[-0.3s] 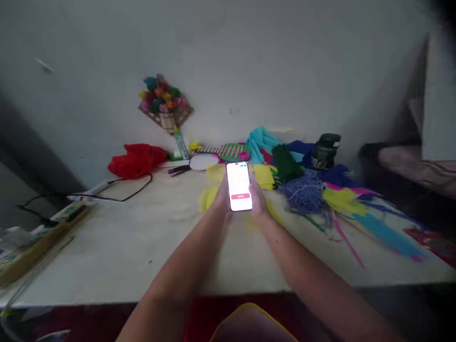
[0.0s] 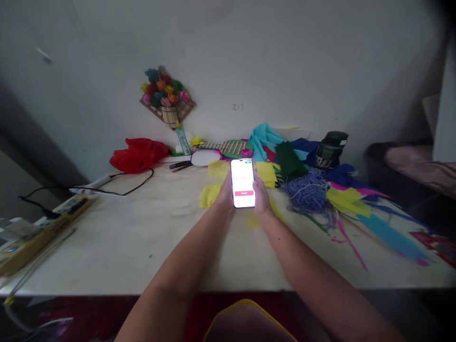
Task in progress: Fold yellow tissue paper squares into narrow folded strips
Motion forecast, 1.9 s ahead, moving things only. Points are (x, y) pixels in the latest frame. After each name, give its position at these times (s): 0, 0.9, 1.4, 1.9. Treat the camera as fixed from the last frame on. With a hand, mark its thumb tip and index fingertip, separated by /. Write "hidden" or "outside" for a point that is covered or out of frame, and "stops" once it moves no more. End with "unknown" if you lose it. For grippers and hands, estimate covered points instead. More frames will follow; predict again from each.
smartphone with lit screen: (243, 183) (252, 174) (258, 174) (264, 174)
left hand: (232, 172)/(244, 174) (244, 164)/(251, 166) (232, 163)/(235, 164) (231, 181)/(224, 176)
right hand: (253, 182)/(252, 175) (262, 172)/(259, 173) unknown

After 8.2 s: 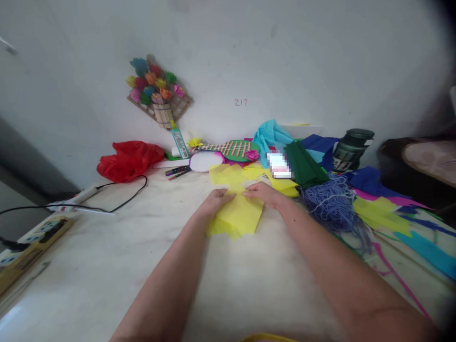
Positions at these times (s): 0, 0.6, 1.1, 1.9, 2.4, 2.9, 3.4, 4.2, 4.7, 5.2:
yellow tissue paper square: (239, 211) (241, 208) (242, 208) (243, 211) (243, 211) (242, 209) (241, 213) (244, 213) (239, 198) (237, 201)
left hand: (236, 196)/(240, 196) (232, 195)/(235, 190) (232, 197)/(236, 192) (238, 202)/(241, 193) (241, 198)/(234, 203) (240, 196)/(237, 200) (243, 197)/(236, 203) (244, 201)/(227, 205) (234, 186)/(228, 193) (227, 185)/(225, 195)
right hand: (242, 195)/(243, 198) (247, 194)/(240, 189) (248, 193)/(243, 189) (242, 191)/(242, 190) (240, 192)/(239, 192) (242, 189)/(245, 194) (239, 191)/(242, 196) (240, 191)/(243, 195) (247, 180)/(244, 186) (241, 188)/(244, 192)

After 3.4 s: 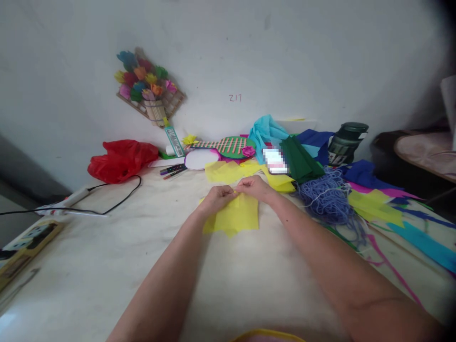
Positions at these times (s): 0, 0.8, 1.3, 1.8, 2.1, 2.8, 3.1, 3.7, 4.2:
yellow tissue paper square: (237, 210) (240, 211) (235, 195) (233, 199) stops
left hand: (239, 194)/(233, 201) (240, 198)/(223, 202) (230, 183)/(224, 190) (223, 182)/(220, 192) (223, 184)/(221, 192) (220, 183)/(219, 189) (218, 182)/(218, 188) (224, 184)/(220, 191) (227, 184)/(225, 189)
right hand: (235, 189)/(238, 193) (236, 188)/(239, 192) (243, 177)/(240, 183) (237, 185)/(240, 189) (238, 185)/(237, 187) (239, 189)/(232, 186) (241, 188)/(232, 188) (234, 190)/(230, 188) (234, 187)/(237, 194)

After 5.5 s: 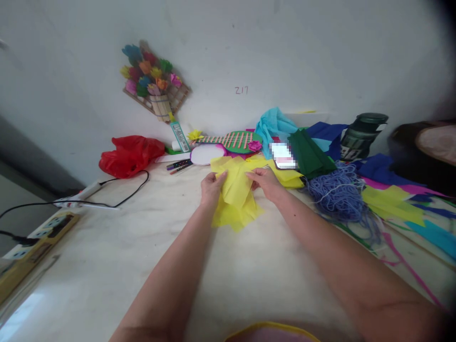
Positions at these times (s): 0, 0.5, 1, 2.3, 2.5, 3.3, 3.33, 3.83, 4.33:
yellow tissue paper square: (236, 186) (239, 197) (238, 184) (238, 196) stops
left hand: (227, 174)/(225, 176) (235, 184)/(234, 189) (232, 176)/(229, 184) (228, 180)/(228, 186) (228, 181)/(228, 187) (226, 180)/(227, 184) (226, 180)/(227, 184) (225, 179)/(227, 183) (230, 181)/(229, 188)
right hand: (245, 174)/(249, 178) (244, 179)/(248, 182) (239, 181)/(239, 180) (240, 184)/(244, 187) (241, 185)/(242, 187) (243, 185)/(239, 180) (243, 185)/(239, 181) (244, 186)/(238, 184) (245, 186)/(238, 186)

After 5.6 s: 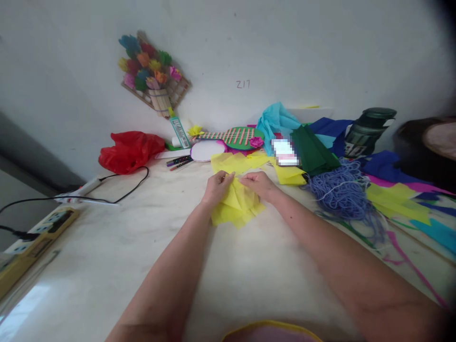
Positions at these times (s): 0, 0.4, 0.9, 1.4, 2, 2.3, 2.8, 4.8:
yellow tissue paper square: (239, 194) (240, 192) (240, 184) (234, 178) (236, 188) stops
left hand: (234, 175)/(229, 183) (232, 172)/(227, 182) (226, 169)/(223, 181) (217, 168)/(220, 179) (228, 177)/(227, 181) (230, 182)/(229, 184) (230, 182)/(230, 182) (233, 177)/(233, 179)
right hand: (239, 180)/(240, 185) (241, 176)/(243, 182) (249, 167)/(242, 174) (241, 174)/(244, 177) (244, 180)/(246, 181) stops

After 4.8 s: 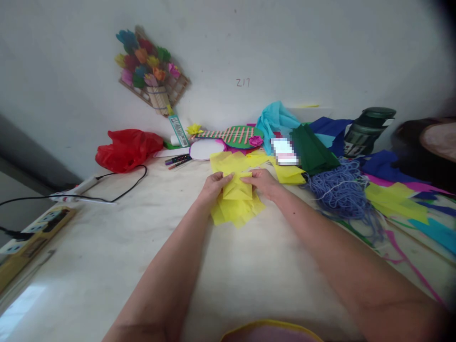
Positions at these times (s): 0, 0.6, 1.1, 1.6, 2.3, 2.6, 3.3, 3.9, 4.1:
left hand: (233, 176)/(233, 177) (232, 175)/(232, 179) (236, 177)/(233, 181) (227, 173)/(231, 171) (240, 184)/(240, 181) (241, 184)/(240, 180) (232, 171)/(233, 173) (230, 173)/(230, 175) (234, 181)/(232, 183)

